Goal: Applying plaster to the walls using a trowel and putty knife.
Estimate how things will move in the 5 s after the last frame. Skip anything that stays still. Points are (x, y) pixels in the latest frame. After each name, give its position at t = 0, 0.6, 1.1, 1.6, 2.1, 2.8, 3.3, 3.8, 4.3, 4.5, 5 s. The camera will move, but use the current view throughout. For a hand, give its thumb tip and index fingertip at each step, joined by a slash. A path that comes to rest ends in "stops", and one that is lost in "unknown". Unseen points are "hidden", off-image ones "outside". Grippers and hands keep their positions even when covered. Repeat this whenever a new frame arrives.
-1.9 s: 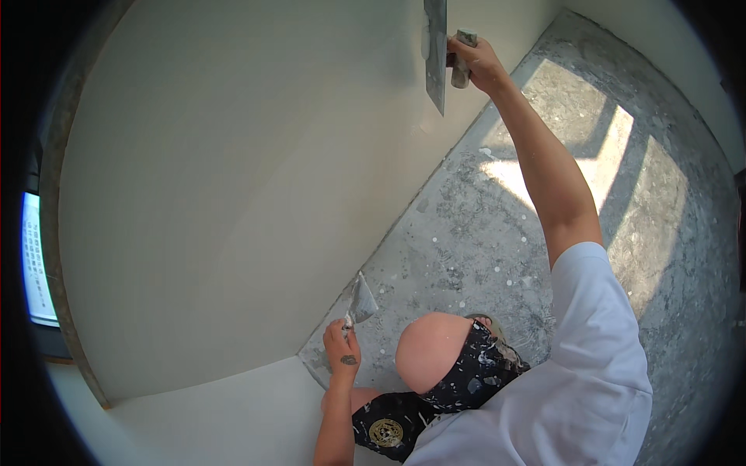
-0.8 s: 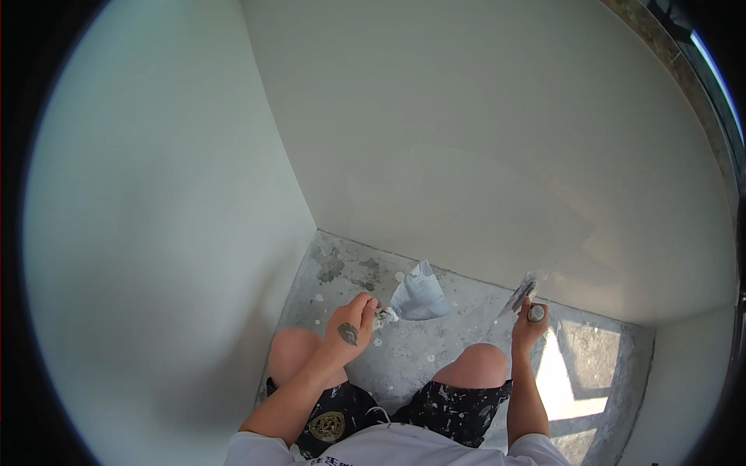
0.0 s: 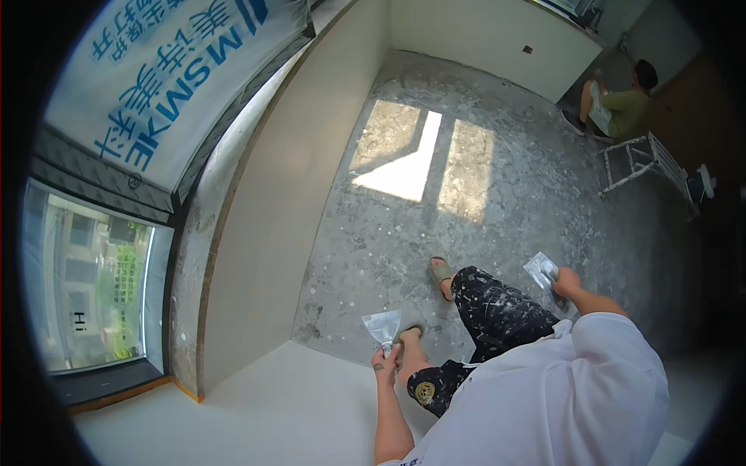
rectangular steel plastering trowel: (545, 276) (612, 304) (630, 309) (635, 298) (679, 261) (674, 263) (693, 248) (685, 258) (697, 240) (706, 223) (714, 188)
wide-blade putty knife: (384, 332) (469, 334) (586, 194) (646, 187) (674, 189) (709, 176) (692, 176) (687, 183) (696, 188) (700, 184) (713, 171)
left hand: (395, 345)/(395, 350) (475, 351)/(471, 354) (587, 203)/(579, 208) (645, 189)/(641, 185) (675, 193)/(671, 191) (709, 174)/(707, 174) (692, 173)/(691, 170) (688, 184)/(686, 182) (695, 183)/(694, 179) (699, 178)/(697, 175) (712, 166)/(712, 165)
right hand: (554, 283)/(560, 277) (614, 306)/(616, 305) (629, 316)/(629, 320) (635, 298)/(633, 307) (679, 262)/(679, 267) (675, 264)/(674, 269) (693, 249)/(693, 251) (686, 256)/(686, 260) (698, 240)/(697, 243) (708, 224)/(707, 227) (715, 189)/(713, 186)

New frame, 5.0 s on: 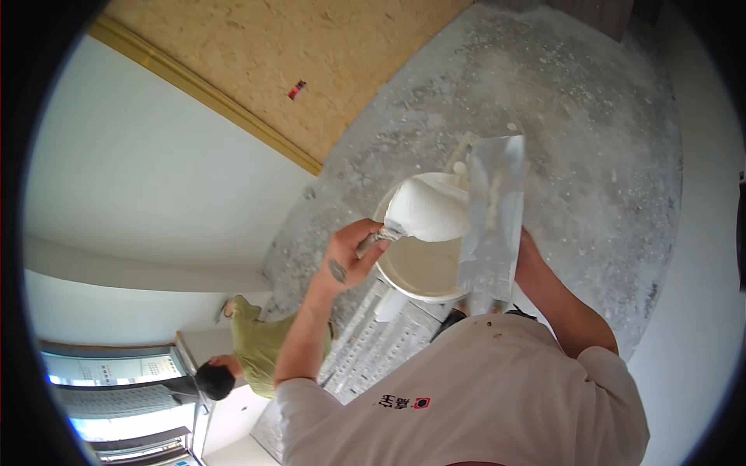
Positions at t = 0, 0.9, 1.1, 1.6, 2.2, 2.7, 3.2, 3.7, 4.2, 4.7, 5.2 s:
rectangular steel plastering trowel: (493, 218) (507, 247) (485, 276) (469, 393) outside outside outside outside outside outside outside
wide-blade putty knife: (417, 214) (464, 284) (435, 344) (488, 435) hidden outside outside outside outside outside outside
left hand: (385, 246)/(383, 238) (436, 328)/(436, 326) (451, 367)/(448, 367) (495, 449)/(495, 445) unknown
right hand: (502, 215)/(486, 214) (480, 257)/(475, 268) (471, 273)/(477, 295) (465, 392)/(467, 398) outside outside outside outside outside outside outside

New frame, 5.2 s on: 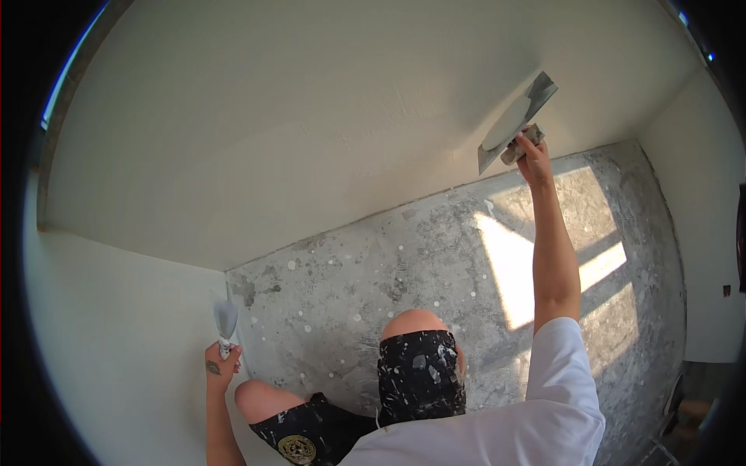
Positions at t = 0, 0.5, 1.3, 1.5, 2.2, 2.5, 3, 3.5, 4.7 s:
rectangular steel plastering trowel: (516, 123) (399, 132) (150, 253) (157, 234) (183, 307) (145, 276) (162, 312) (198, 356) (365, 239)
wide-blade putty knife: (224, 323) (222, 337) (200, 398) (178, 357) (169, 343) (188, 339) (158, 329) (191, 352) (167, 355)
left hand: (238, 348)/(234, 351) (231, 372)/(245, 378) (205, 424)/(214, 418) (185, 385)/(194, 379) (174, 367)/(190, 375) (187, 363)/(199, 368) (168, 350)/(177, 346) (186, 359)/(168, 350) (187, 369)/(187, 367)
right hand: (518, 132)/(517, 128) (401, 147)/(406, 144) (159, 262)/(166, 256) (164, 249)/(170, 243) (186, 312)/(185, 304) (151, 296)/(150, 287) (179, 338)/(195, 339) (209, 368)/(195, 362) (361, 257)/(357, 242)

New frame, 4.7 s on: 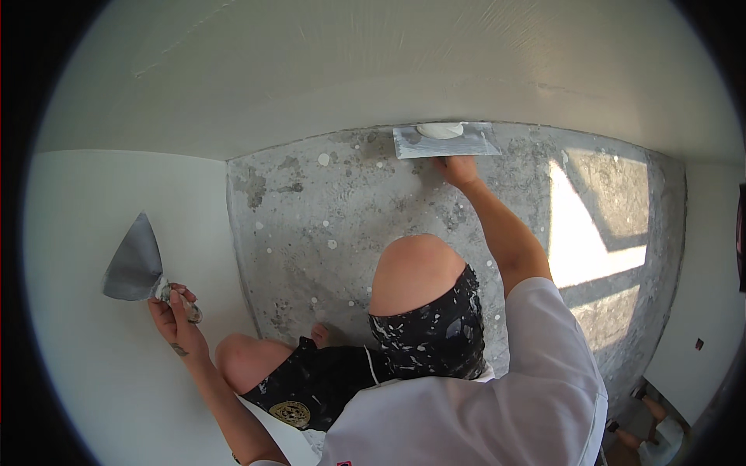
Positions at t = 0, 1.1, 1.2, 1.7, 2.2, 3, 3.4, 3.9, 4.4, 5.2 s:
rectangular steel plastering trowel: (446, 140) (424, 146) (415, 137) (436, 84) (322, 64) (238, 192) (228, 237) (441, 104) (399, 119) (424, 64)
wide-blade putty knife: (140, 268) (134, 281) (129, 288) (131, 288) (146, 264) (165, 261) (168, 248) (185, 238) (177, 236) (176, 223)
left hand: (172, 292)/(170, 286) (173, 312)/(170, 300) (171, 319)/(169, 308) (168, 319)/(168, 306) (160, 315)/(173, 293) (186, 316)/(207, 307) (196, 297)/(199, 290) (198, 289)/(193, 286) (188, 293)/(183, 290) (189, 289)/(183, 285)
right hand: (434, 158)/(436, 140) (410, 171)/(416, 152) (404, 162)/(410, 144) (422, 126)/(432, 91) (357, 74)/(372, 44) (242, 184)/(264, 165) (267, 287)/(253, 246) (405, 147)/(400, 126) (386, 143)/(392, 122) (391, 112)/(400, 85)

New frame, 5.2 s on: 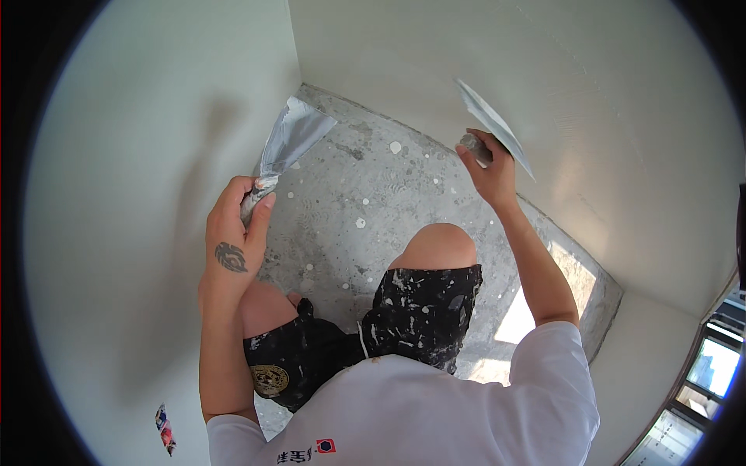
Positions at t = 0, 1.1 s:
rectangular steel plastering trowel: (493, 128) (508, 38)
right hand: (458, 149)/(470, 134) (475, 111)/(482, 90)

